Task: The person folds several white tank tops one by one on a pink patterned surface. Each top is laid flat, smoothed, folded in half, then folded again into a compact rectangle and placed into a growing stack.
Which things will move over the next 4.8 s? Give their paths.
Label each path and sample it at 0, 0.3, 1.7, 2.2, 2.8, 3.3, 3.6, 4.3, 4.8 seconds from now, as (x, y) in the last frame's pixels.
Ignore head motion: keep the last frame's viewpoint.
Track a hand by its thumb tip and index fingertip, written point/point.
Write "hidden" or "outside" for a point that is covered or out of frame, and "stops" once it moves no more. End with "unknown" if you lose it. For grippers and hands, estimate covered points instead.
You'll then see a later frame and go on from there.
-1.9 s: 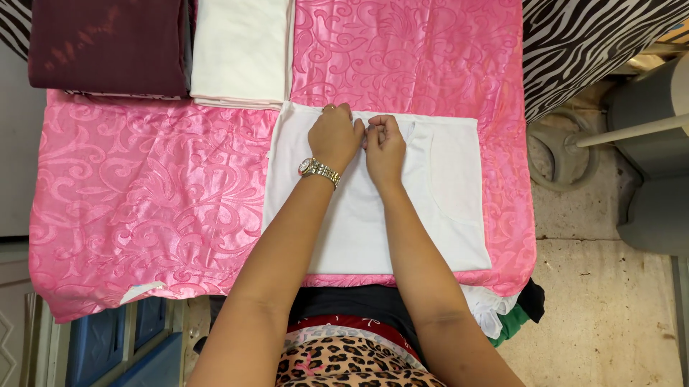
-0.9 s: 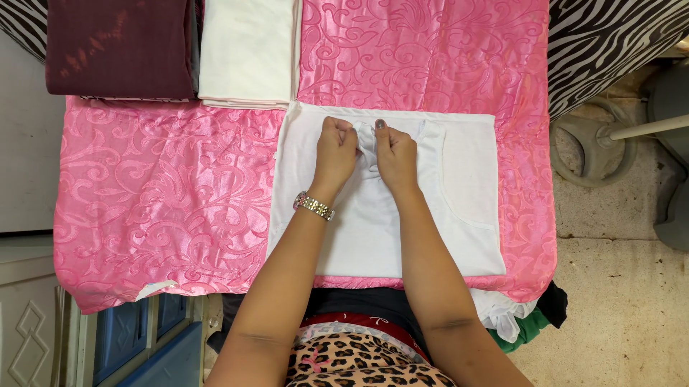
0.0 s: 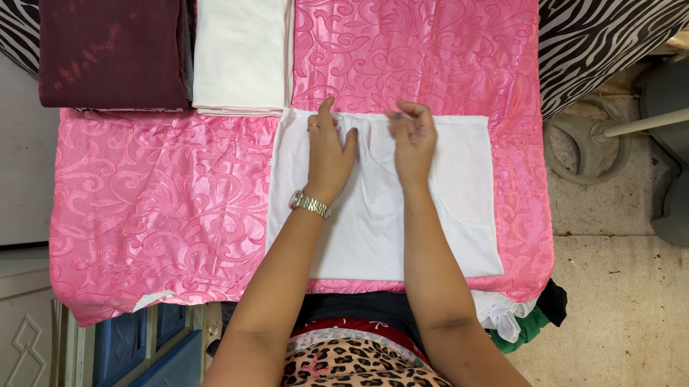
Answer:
white tank top: (382, 196) (382, 196) (377, 202) (375, 190) (373, 186) (378, 186) (378, 185) (387, 197) (395, 201)
left hand: (353, 131)/(334, 100) (320, 212)/(310, 195) (281, 265)/(260, 243) (408, 248)/(401, 197) (409, 245)/(404, 198) (338, 251)/(323, 208) (289, 263)/(270, 243) (282, 243)/(262, 243) (270, 248)/(268, 245)
right hand: (398, 115)/(402, 105) (429, 120)/(428, 115) (494, 220)/(501, 237) (433, 125)/(434, 115) (435, 119)/(442, 93) (449, 251)/(459, 217) (499, 239)/(510, 225) (292, 301)/(300, 272) (285, 277)/(291, 267)

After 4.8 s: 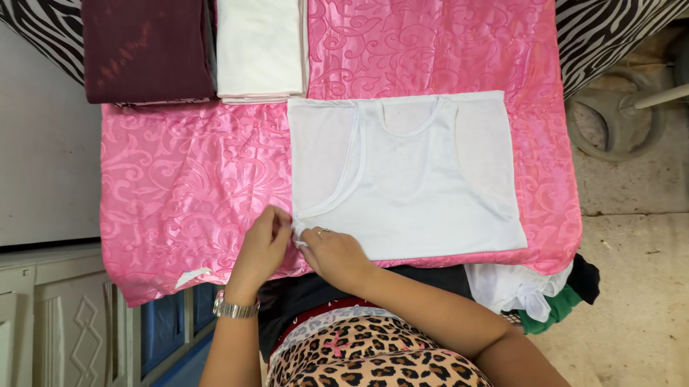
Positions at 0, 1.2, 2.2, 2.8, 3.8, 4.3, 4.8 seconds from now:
white tank top: (405, 176) (425, 172) (415, 172) (421, 188) (388, 173) (381, 173) (381, 173)
left hand: (287, 223)/(285, 222) (400, 161)/(393, 149) (391, 294)/(406, 247) (494, 140)/(512, 138) (357, 82)/(363, 86) (407, 269)/(419, 237) (394, 280)/(428, 248)
right hand: (302, 250)/(307, 241) (414, 242)/(420, 221) (330, 116)/(342, 84) (493, 240)/(522, 227) (376, 259)/(370, 251) (395, 210)/(384, 186) (338, 127)/(349, 89)

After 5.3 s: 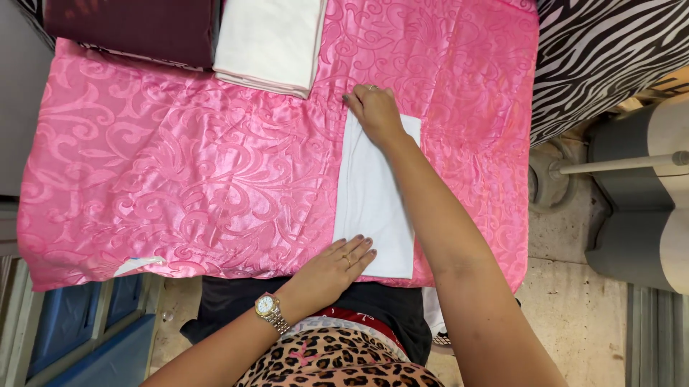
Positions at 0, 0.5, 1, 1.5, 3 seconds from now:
left hand: (351, 271)/(373, 249) (360, 283)/(370, 253) (394, 282)/(414, 250) (401, 271)/(406, 266) (396, 255)/(404, 222)
right hand: (345, 96)/(359, 105) (352, 81)/(359, 92) (370, 164)/(388, 135) (406, 119)/(417, 127) (443, 249)/(425, 263)

